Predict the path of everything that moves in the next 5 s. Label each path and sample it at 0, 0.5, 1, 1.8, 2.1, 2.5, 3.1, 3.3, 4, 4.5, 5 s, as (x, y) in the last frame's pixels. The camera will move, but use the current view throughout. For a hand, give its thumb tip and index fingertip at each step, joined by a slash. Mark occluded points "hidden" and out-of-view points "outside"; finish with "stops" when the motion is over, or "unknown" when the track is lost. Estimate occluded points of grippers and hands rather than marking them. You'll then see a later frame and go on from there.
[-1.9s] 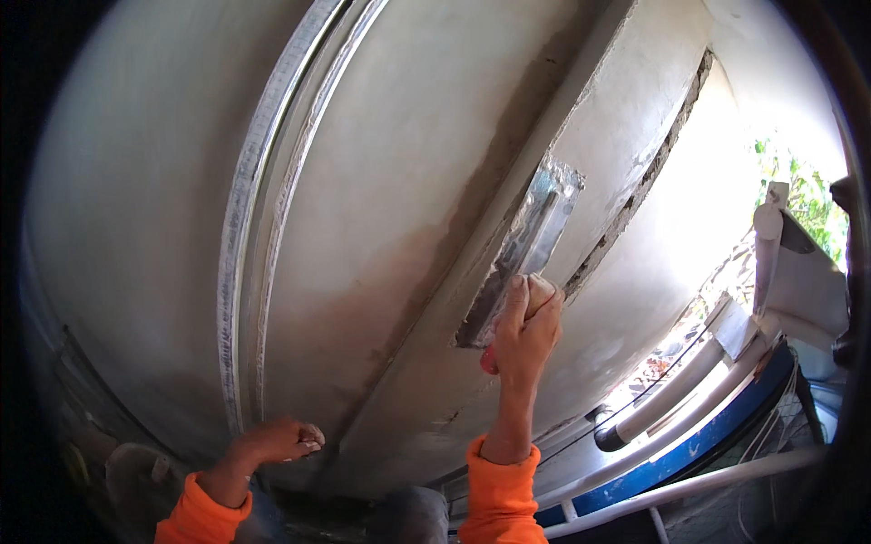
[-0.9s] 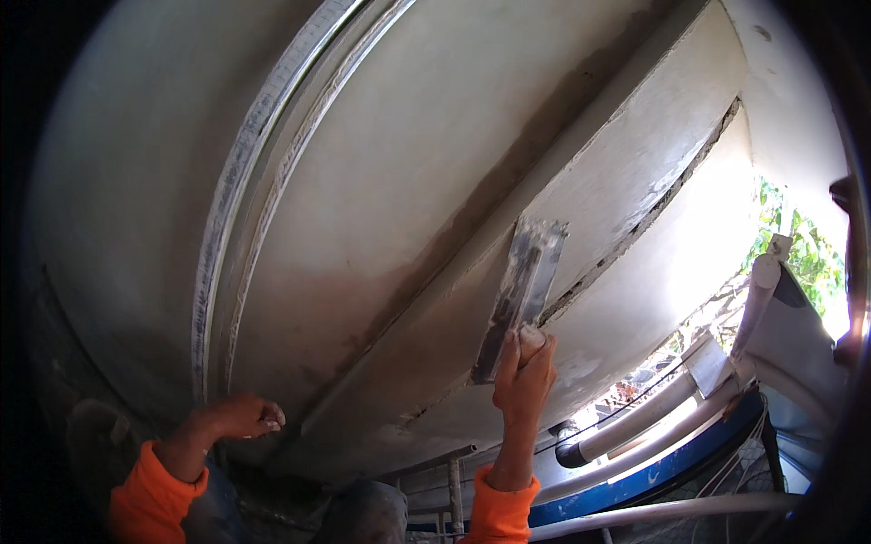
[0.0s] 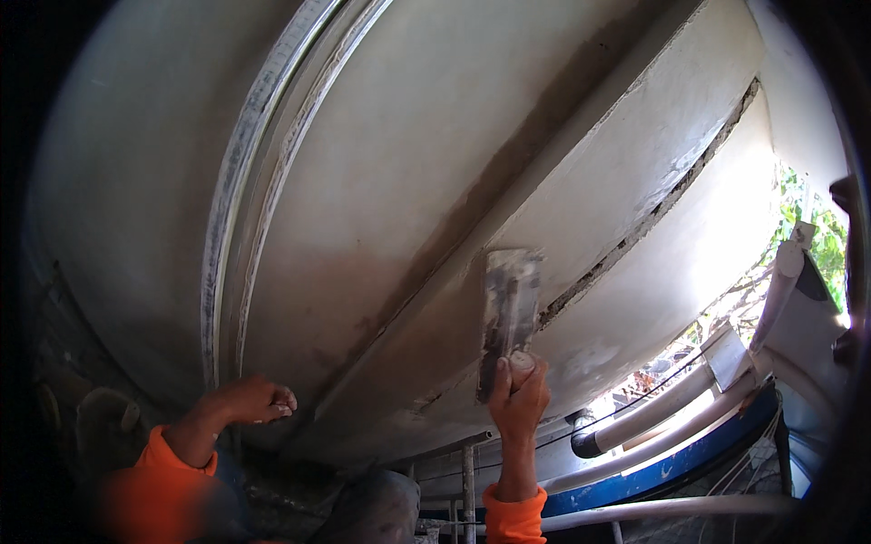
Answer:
rectangular steel plastering trowel: (509, 324) (491, 326) (490, 321) (462, 351) (506, 304) (478, 347) (506, 316) (484, 310) (473, 294) (465, 330) (477, 282)
small red-handled paintbrush: (282, 404) (281, 404) (283, 403) (280, 403) (285, 403) (281, 403) (285, 403) (286, 403) (273, 400) (242, 399) (238, 397)
left hand: (289, 414)/(291, 411) (289, 413)/(291, 408) (289, 413)/(291, 408) (284, 413)/(286, 406) (287, 412)/(289, 408) (286, 412)/(287, 409) (288, 413)/(290, 408) (289, 413)/(290, 408) (279, 410)/(281, 407) (252, 407)/(253, 401) (248, 409)/(251, 402)
right hand: (504, 356)/(526, 351) (479, 362)/(502, 359) (473, 360)/(496, 360) (452, 384)/(475, 382) (488, 347)/(510, 347) (468, 376)/(491, 375) (489, 352)/(511, 355) (468, 351)/(491, 353) (445, 337)/(469, 339) (443, 366)/(466, 364) (453, 311)/(473, 319)

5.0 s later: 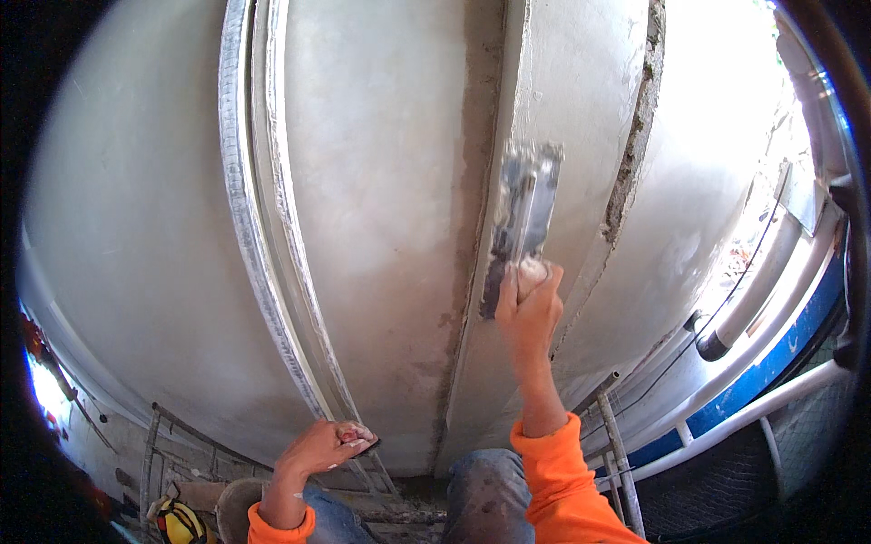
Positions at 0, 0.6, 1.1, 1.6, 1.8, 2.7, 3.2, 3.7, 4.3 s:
rectangular steel plastering trowel: (521, 233) (530, 186) (507, 304) (534, 223) (521, 250) (508, 309) (496, 407) (498, 359) (508, 343)
small red-handled paintbrush: (355, 437) (356, 434) (353, 448) (350, 448) (345, 452) (340, 459) (315, 467) (319, 463) (316, 460)
left hand: (367, 443)/(370, 437) (368, 440)/(372, 435) (365, 455)/(370, 446) (360, 455)/(367, 445) (353, 460)/(357, 449) (350, 470)/(350, 459) (319, 481)/(320, 466) stops
right hand: (512, 271)/(535, 270) (535, 233)/(560, 224) (500, 346)/(524, 335) (529, 275)/(552, 269) (516, 294)/(540, 288) (498, 356)/(520, 347) (492, 430)/(506, 422) (486, 396)/(507, 390) (496, 388)/(518, 379)

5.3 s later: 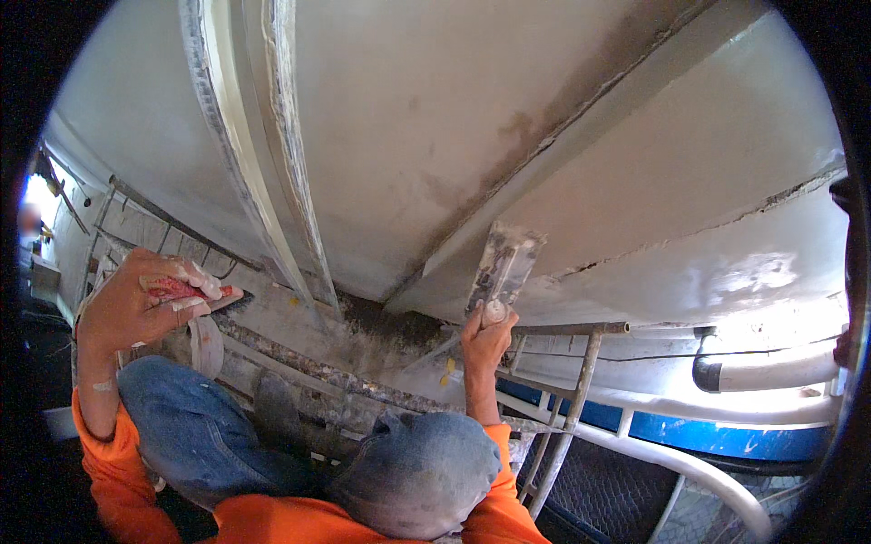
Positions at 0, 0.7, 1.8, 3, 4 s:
rectangular steel plastering trowel: (502, 275) (612, 189) (490, 274) (490, 290) (399, 361)
small red-handled paintbrush: (201, 294) (212, 295) (211, 295) (216, 290) (346, 339)
left hand: (197, 320)/(202, 288) (204, 318)/(211, 293) (201, 313)/(200, 285) (208, 305)/(206, 273) (340, 362)/(351, 352)
right hand: (478, 304)/(503, 306) (563, 249)/(594, 252) (467, 300)/(490, 299) (468, 318)/(490, 314) (416, 337)/(404, 354)

